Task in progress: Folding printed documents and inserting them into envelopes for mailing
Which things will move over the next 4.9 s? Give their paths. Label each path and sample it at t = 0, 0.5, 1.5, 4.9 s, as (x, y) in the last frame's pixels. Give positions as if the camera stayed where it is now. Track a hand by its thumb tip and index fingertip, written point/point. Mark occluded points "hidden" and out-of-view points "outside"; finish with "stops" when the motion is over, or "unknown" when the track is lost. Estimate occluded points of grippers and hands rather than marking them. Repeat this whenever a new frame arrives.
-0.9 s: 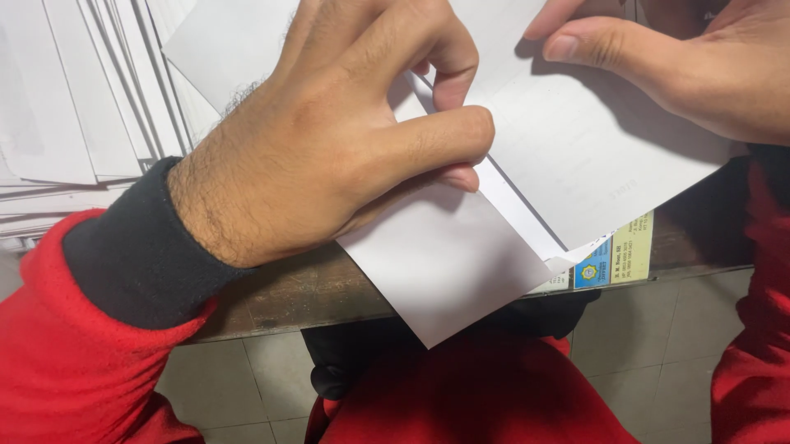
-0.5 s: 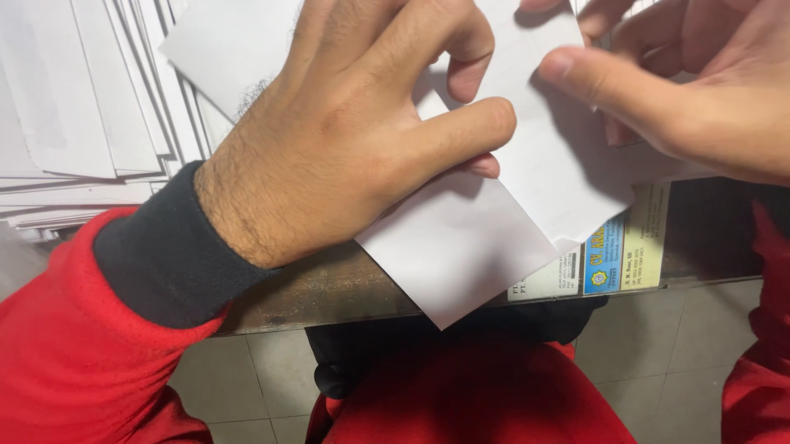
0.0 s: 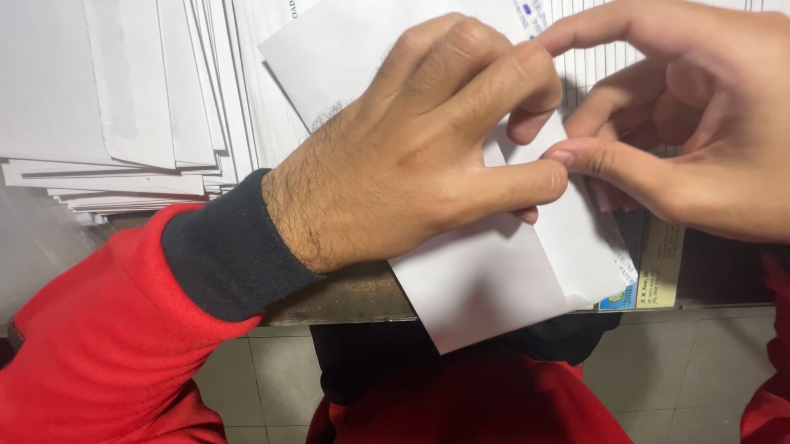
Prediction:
white envelope with blue-printed flap strip: (426, 175) (441, 186) (449, 159) hidden
left hand: (535, 150)/(530, 174) (559, 149)/(557, 173) (567, 167)/(546, 34) (368, 192)/outside
right hand: (545, 153)/(532, 49) (527, 209)/(535, 119) (556, 161)/(562, 81) (504, 240)/(477, 119)

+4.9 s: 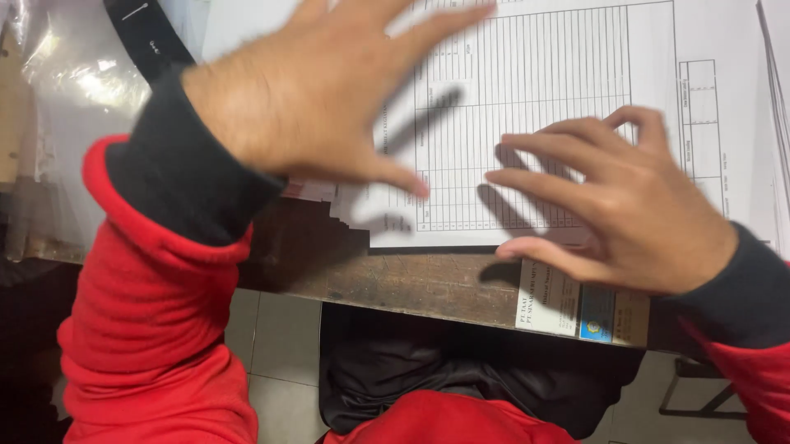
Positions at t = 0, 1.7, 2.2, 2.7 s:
printed sheet with a table form: (543, 123) (583, 99) (582, 124) (568, 184)
left hand: (421, 209)/(484, 1) (384, 21)/(363, 19) (386, 71)/(431, 33) (382, 91)/(447, 48)
right hand: (508, 262)/(497, 177) (789, 69)/outside (783, 157)/(773, 151) outside/(759, 142)

